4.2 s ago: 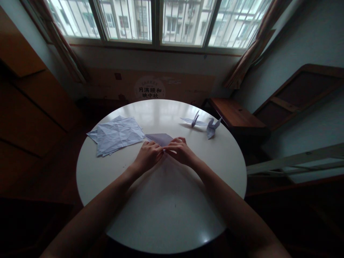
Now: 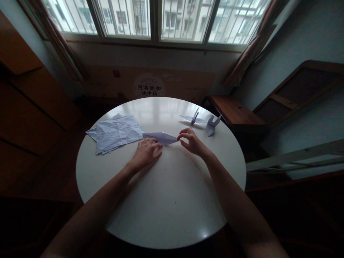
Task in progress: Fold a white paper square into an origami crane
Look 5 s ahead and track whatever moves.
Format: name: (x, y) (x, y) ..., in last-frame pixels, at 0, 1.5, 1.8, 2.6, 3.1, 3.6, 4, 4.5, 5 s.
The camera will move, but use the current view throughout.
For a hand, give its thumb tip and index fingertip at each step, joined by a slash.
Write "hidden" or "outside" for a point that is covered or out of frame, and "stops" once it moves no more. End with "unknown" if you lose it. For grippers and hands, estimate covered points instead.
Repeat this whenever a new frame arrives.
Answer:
partly folded white origami paper: (162, 138) (164, 139) (168, 146) (166, 151) stops
left hand: (161, 151)/(161, 146) (162, 152)/(162, 148) (165, 154)/(165, 154) (164, 155)/(167, 148) (164, 155)/(168, 148) (164, 154)/(169, 148) (168, 160)/(169, 148) (168, 164)/(168, 148) (169, 170)/(169, 147)
right hand: (181, 141)/(176, 141) (175, 139)/(175, 137) (173, 141)/(171, 140) (169, 151)/(167, 147) stops

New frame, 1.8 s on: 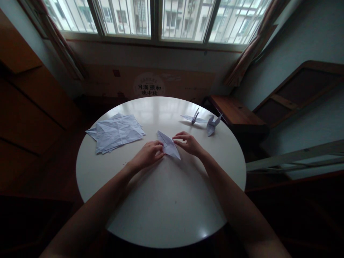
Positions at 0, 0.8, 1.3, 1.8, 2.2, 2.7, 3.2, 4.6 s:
partly folded white origami paper: (168, 145) (166, 151) (165, 151) (166, 151) (166, 151) (166, 151) (166, 151) (170, 153)
left hand: (165, 154)/(165, 154) (164, 155)/(167, 148) (165, 154)/(168, 148) (165, 153)/(169, 148) (168, 160)/(169, 148) (168, 164)/(168, 148) (169, 169)/(169, 147) (168, 175)/(174, 155)
right hand: (173, 141)/(171, 140) (169, 151)/(167, 147) (170, 151)/(167, 146) (170, 150)/(167, 146) (170, 149)/(167, 145) (169, 149)/(167, 145) (170, 149)/(167, 146) (170, 146)/(169, 140)

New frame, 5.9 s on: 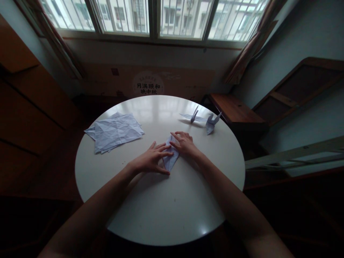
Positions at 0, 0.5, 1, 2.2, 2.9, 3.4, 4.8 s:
partly folded white origami paper: (170, 154) (173, 157) (164, 146) (168, 143) (169, 145) (167, 150) (166, 148)
right hand: (170, 142)/(170, 133) (171, 141)/(170, 134) (170, 144)/(168, 138) (167, 143)/(166, 143) (172, 140)/(171, 131) (168, 144)/(165, 142) (171, 148)/(168, 146)

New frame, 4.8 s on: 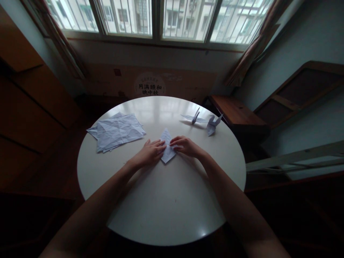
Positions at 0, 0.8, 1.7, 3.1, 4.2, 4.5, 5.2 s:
partly folded white origami paper: (167, 148) (167, 147) (167, 146) (166, 151) (171, 141) (170, 143) (165, 143)
left hand: (163, 154)/(168, 147) (168, 166)/(170, 147) (170, 163)/(169, 144) (160, 147)/(163, 147) (168, 155)/(174, 154) (160, 148)/(167, 145) (156, 147)/(163, 148)
right hand: (173, 149)/(169, 147) (173, 157)/(170, 150) (171, 146)/(171, 147) (172, 148)/(169, 147) (177, 140)/(176, 141) (180, 138)/(180, 125) (169, 156)/(167, 151)

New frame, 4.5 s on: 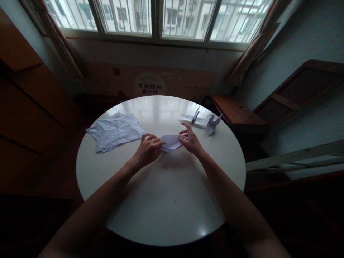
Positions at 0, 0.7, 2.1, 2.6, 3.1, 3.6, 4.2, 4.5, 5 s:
left hand: (160, 148)/(166, 145) (155, 147)/(162, 148) (163, 152)/(166, 149) (165, 152)/(168, 151) (164, 152)/(168, 146) (164, 152)/(162, 141) (167, 155)/(165, 142) (168, 158)/(168, 143) (167, 155)/(166, 143)
right hand: (179, 138)/(180, 125) (168, 156)/(167, 150) (170, 146)/(167, 145) (168, 149)/(166, 145) (170, 147)/(167, 144) (171, 148)/(168, 145) (171, 148)/(168, 145) (173, 149)/(171, 148) (177, 148)/(175, 147)

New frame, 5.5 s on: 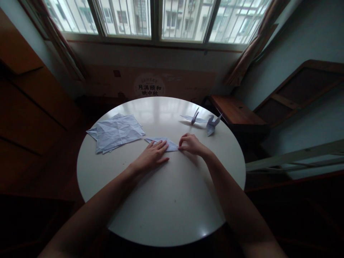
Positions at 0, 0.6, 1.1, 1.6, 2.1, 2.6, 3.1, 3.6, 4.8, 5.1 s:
left hand: (169, 160)/(170, 146) (168, 160)/(171, 147) (167, 157)/(173, 149) (165, 157)/(168, 152) (165, 155)/(168, 151) (165, 154)/(166, 153) (164, 153)/(166, 154) (163, 151)/(164, 152) (161, 151)/(165, 151) (160, 151)/(161, 153)
right hand: (179, 149)/(179, 147) (179, 140)/(180, 141) (173, 147)/(171, 145) (174, 146)/(172, 144) (171, 147)/(169, 148) (170, 154)/(168, 152) (169, 153)/(169, 152) (169, 150)/(169, 151) (171, 149)/(165, 150) (172, 149)/(169, 151)

